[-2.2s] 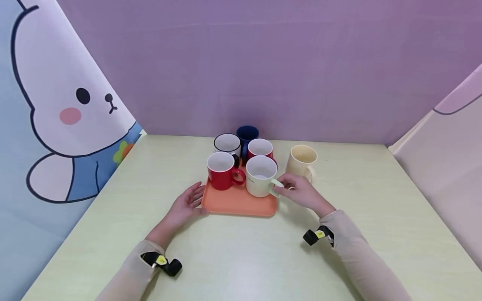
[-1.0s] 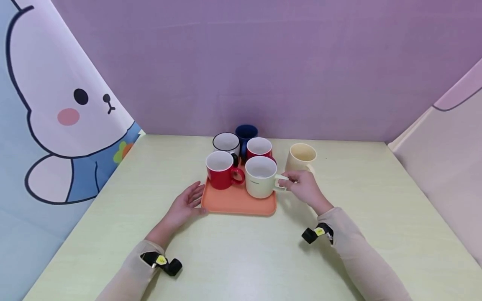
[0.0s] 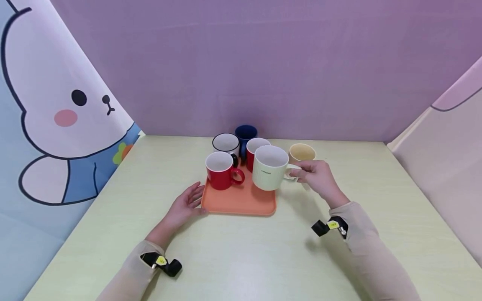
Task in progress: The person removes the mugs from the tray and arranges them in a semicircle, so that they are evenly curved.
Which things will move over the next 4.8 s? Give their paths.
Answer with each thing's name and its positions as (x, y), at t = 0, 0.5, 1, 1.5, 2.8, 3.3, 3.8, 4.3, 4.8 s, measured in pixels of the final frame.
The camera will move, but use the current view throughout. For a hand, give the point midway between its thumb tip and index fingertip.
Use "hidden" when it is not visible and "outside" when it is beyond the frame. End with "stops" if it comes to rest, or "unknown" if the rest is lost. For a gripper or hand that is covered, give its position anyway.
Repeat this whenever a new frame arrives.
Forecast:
pale green mug: (270, 168) (277, 159) (291, 147) (309, 138) (328, 132) (326, 143) (322, 151) stops
right hand: (291, 170) (299, 162) (313, 151) (329, 144) (341, 141) (337, 151) (332, 157) stops

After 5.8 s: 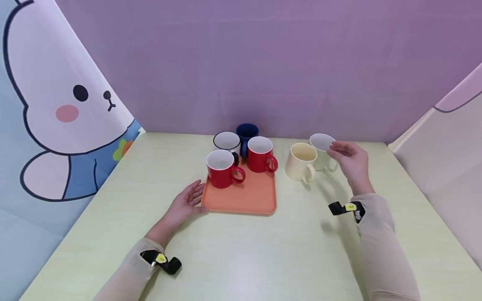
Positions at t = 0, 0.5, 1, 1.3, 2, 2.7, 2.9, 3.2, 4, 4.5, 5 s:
red mug with white interior: (260, 155) (260, 155) (260, 155) (260, 155) (260, 155) (260, 155) (260, 155) (259, 155) (262, 155) (263, 150) (266, 144)
right hand: (328, 147) (308, 151) (290, 154) (282, 157) (272, 162) (270, 163) (270, 163) (270, 164) (271, 165) (272, 160) (277, 156)

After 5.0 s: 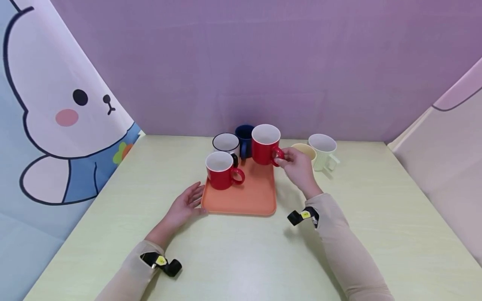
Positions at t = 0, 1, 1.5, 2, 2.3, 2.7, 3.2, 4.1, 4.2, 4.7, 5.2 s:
red mug with white interior: (265, 145) (295, 131) (315, 127) (330, 126) (340, 125) (354, 128) (360, 138) (352, 153) (350, 154) (346, 158) (347, 159)
right hand: (276, 156) (304, 145) (322, 142) (338, 140) (346, 139) (358, 140) (363, 150) (354, 164) (353, 165) (350, 169) (349, 172)

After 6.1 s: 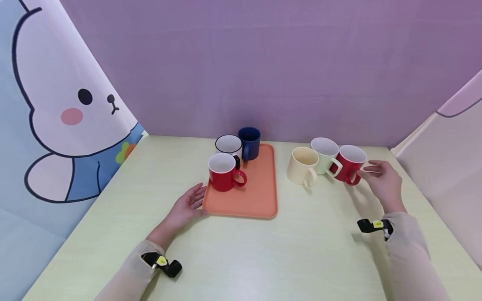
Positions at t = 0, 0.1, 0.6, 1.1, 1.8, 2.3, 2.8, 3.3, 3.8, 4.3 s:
right hand: (361, 167) (362, 164) (330, 156) (295, 159) (252, 175) (238, 178) stops

